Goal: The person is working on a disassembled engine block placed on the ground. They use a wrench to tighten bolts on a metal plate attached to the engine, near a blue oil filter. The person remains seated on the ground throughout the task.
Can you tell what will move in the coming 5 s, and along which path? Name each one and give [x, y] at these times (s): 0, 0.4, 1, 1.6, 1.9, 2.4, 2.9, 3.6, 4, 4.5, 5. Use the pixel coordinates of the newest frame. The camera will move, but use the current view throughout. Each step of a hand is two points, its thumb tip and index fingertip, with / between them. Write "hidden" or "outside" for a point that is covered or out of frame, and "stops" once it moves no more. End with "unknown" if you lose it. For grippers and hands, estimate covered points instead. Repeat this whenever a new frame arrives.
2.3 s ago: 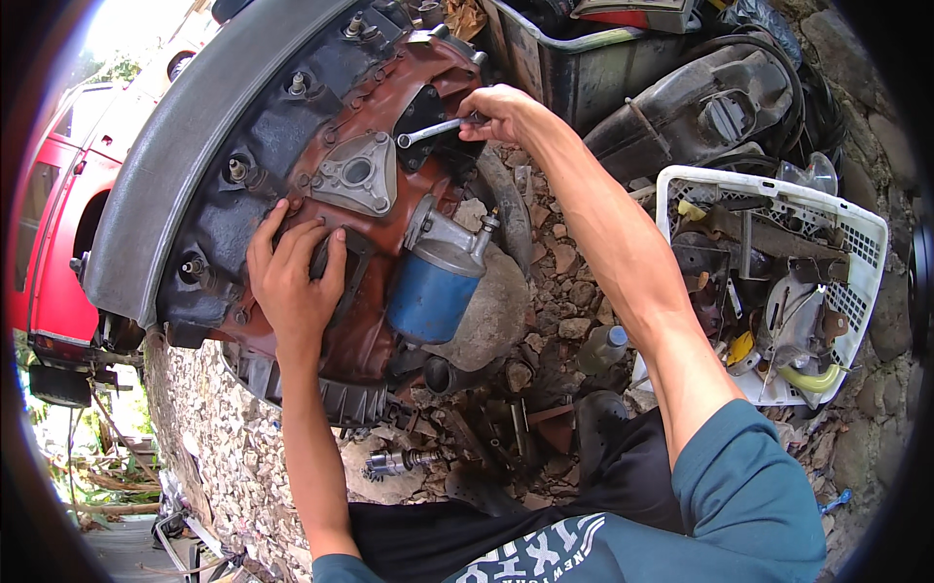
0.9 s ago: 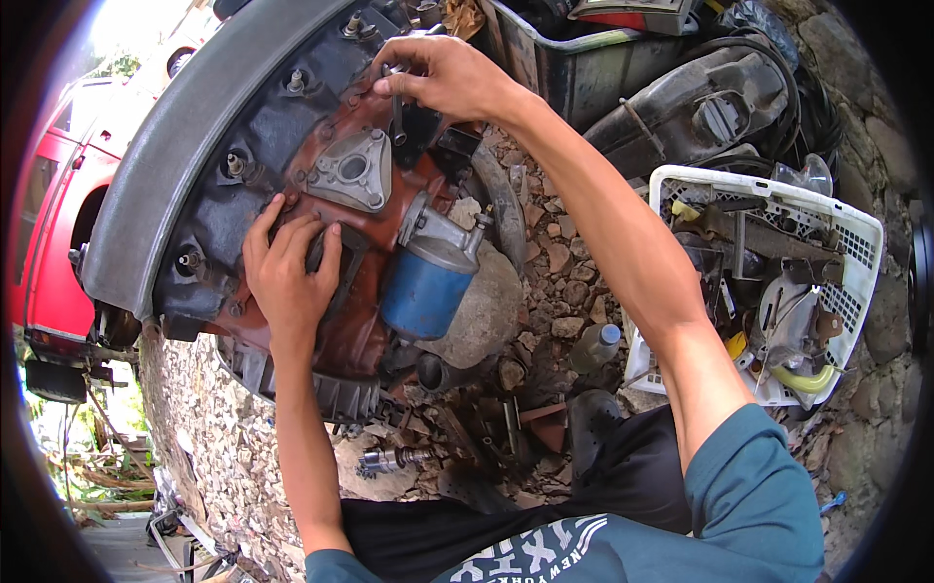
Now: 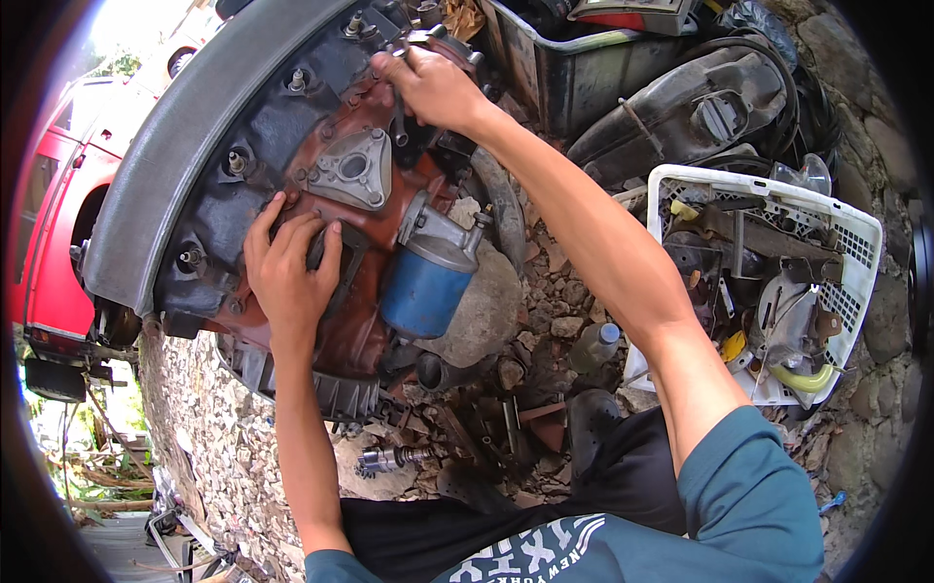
silver combination wrench: [398, 99] [444, 117] [438, 169] [443, 163] [442, 161] [440, 161] [442, 157] stops
right hand: [372, 62]/[392, 85] [462, 82]/[454, 93] [394, 133]/[398, 160] [396, 132]/[397, 157] [392, 131]/[393, 152] [393, 133]/[393, 155] [389, 135]/[397, 153] [395, 138]/[408, 149] [400, 134]/[409, 155] [401, 135]/[409, 147] [399, 132]/[407, 139]

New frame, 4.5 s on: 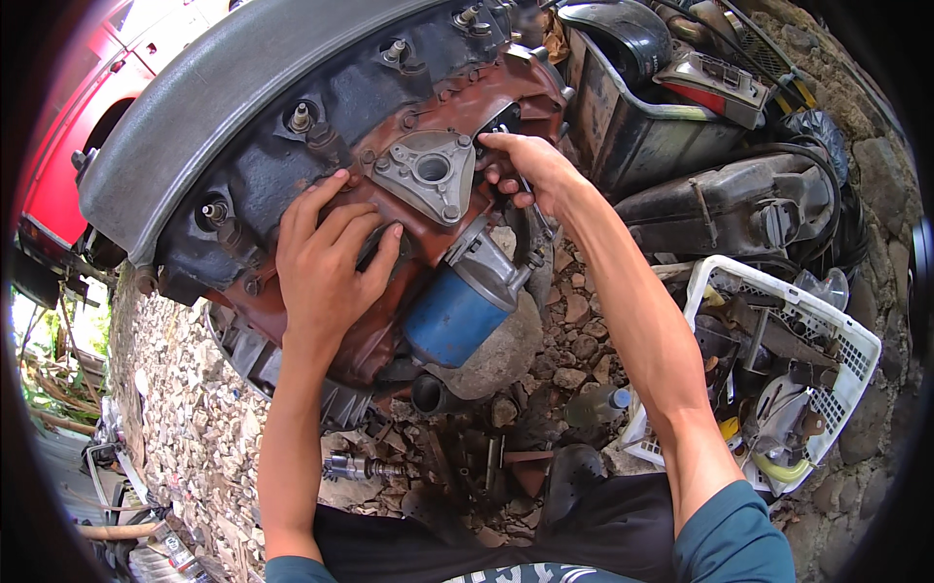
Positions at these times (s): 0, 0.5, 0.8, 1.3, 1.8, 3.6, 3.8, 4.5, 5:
silver combination wrench: [524, 184] [519, 183] [513, 183] [519, 182] [521, 179] [541, 154] [557, 133] [512, 193] [516, 200]
right hand: [480, 146]/[484, 162] [479, 142]/[483, 152] [475, 142]/[480, 149] [485, 139]/[483, 145] [481, 143]/[480, 155] [544, 98]/[530, 133] [569, 84]/[561, 120] [471, 142]/[479, 165] [477, 146]/[478, 164]

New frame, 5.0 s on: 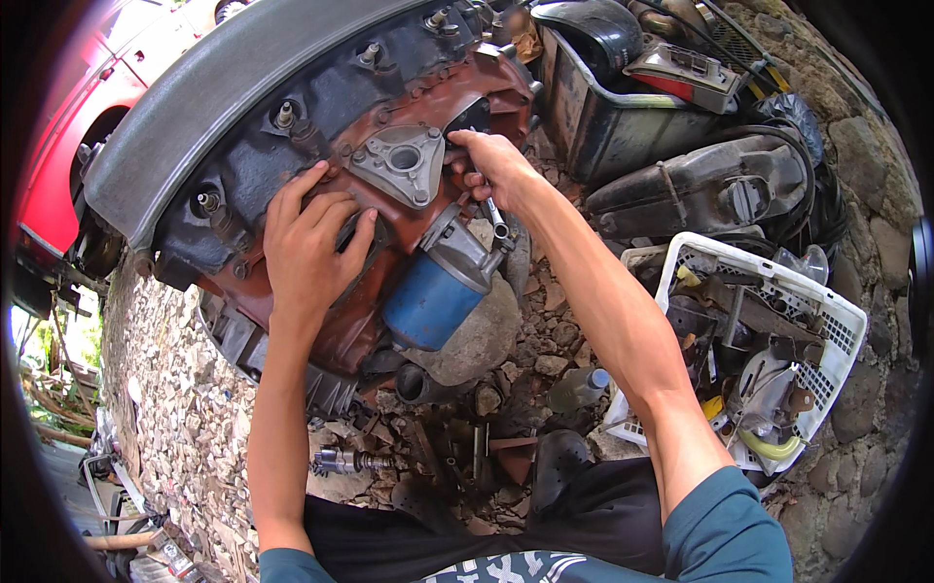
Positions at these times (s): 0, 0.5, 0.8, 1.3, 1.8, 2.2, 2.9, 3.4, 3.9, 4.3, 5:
right hand: [446, 140]/[448, 157] [444, 139]/[446, 158] [446, 135]/[448, 155] [442, 134]/[445, 157] [453, 137]/[452, 159] [448, 147]/[457, 157] [452, 142]/[454, 170] [445, 149]/[451, 174] [442, 152]/[455, 177] [439, 154]/[449, 164] [446, 143]/[453, 154]

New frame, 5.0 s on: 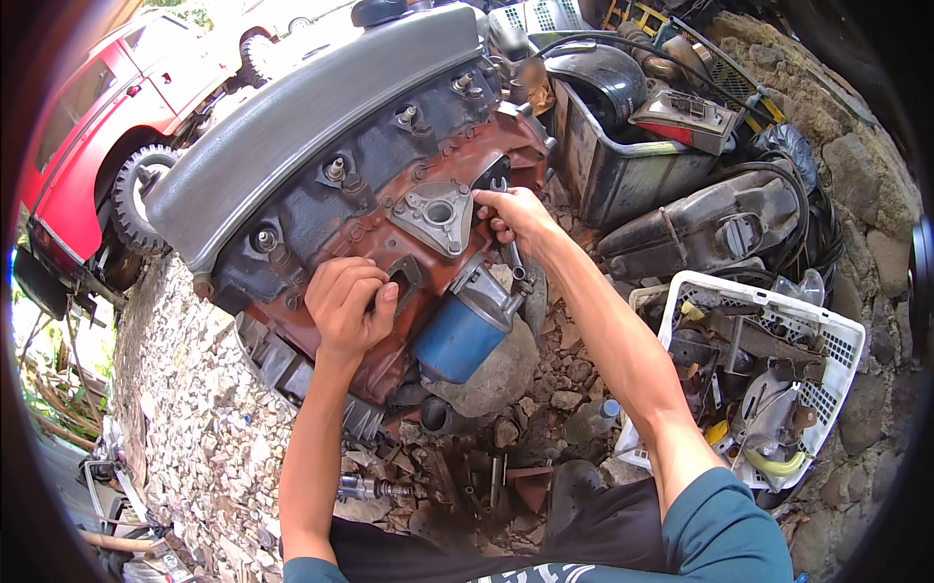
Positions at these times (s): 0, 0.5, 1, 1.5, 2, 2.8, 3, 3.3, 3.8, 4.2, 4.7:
silver combination wrench: [508, 233] [506, 235] [501, 229] [500, 232] [507, 245] [509, 238] [509, 234] [482, 205] [494, 198] [486, 194] [492, 163]
right hand: [474, 196]/[480, 206] [475, 191]/[479, 201] [472, 195]/[479, 199] [475, 188]/[476, 200] [473, 190]/[473, 210] [471, 191]/[477, 208] [469, 198]/[479, 205] [474, 210]/[483, 195] [472, 193]/[483, 196] [475, 196]/[486, 190] [469, 175]/[473, 154]

